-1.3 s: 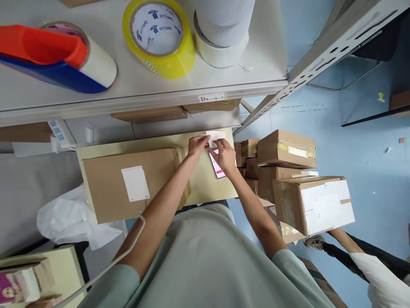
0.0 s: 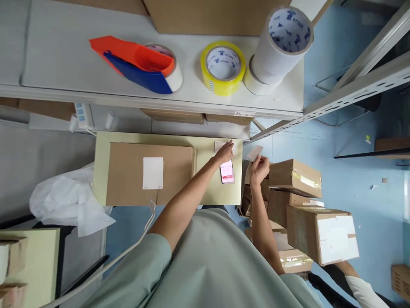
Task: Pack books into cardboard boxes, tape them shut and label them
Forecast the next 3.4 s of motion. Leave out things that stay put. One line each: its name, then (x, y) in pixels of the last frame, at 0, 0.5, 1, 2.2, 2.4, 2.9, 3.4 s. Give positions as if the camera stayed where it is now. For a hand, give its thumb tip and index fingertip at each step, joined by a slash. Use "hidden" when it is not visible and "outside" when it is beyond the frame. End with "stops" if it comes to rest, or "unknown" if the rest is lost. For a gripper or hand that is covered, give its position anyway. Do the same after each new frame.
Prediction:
white label sheet: (254, 153) (163, 173) (95, 207) (26, 242) (34, 237) (32, 247) (29, 263)
left hand: (234, 151)/(235, 143) (150, 177)/(168, 169) (73, 212)/(110, 204) outside/(20, 238) outside/(24, 249) (26, 252)/(63, 235) (15, 272)/(58, 250)
right hand: (260, 155)/(257, 158) (180, 191)/(173, 189) (100, 226)/(99, 212) (12, 245)/(74, 229) (26, 238)/(82, 219) (13, 261)/(24, 254) (10, 276)/(21, 268)

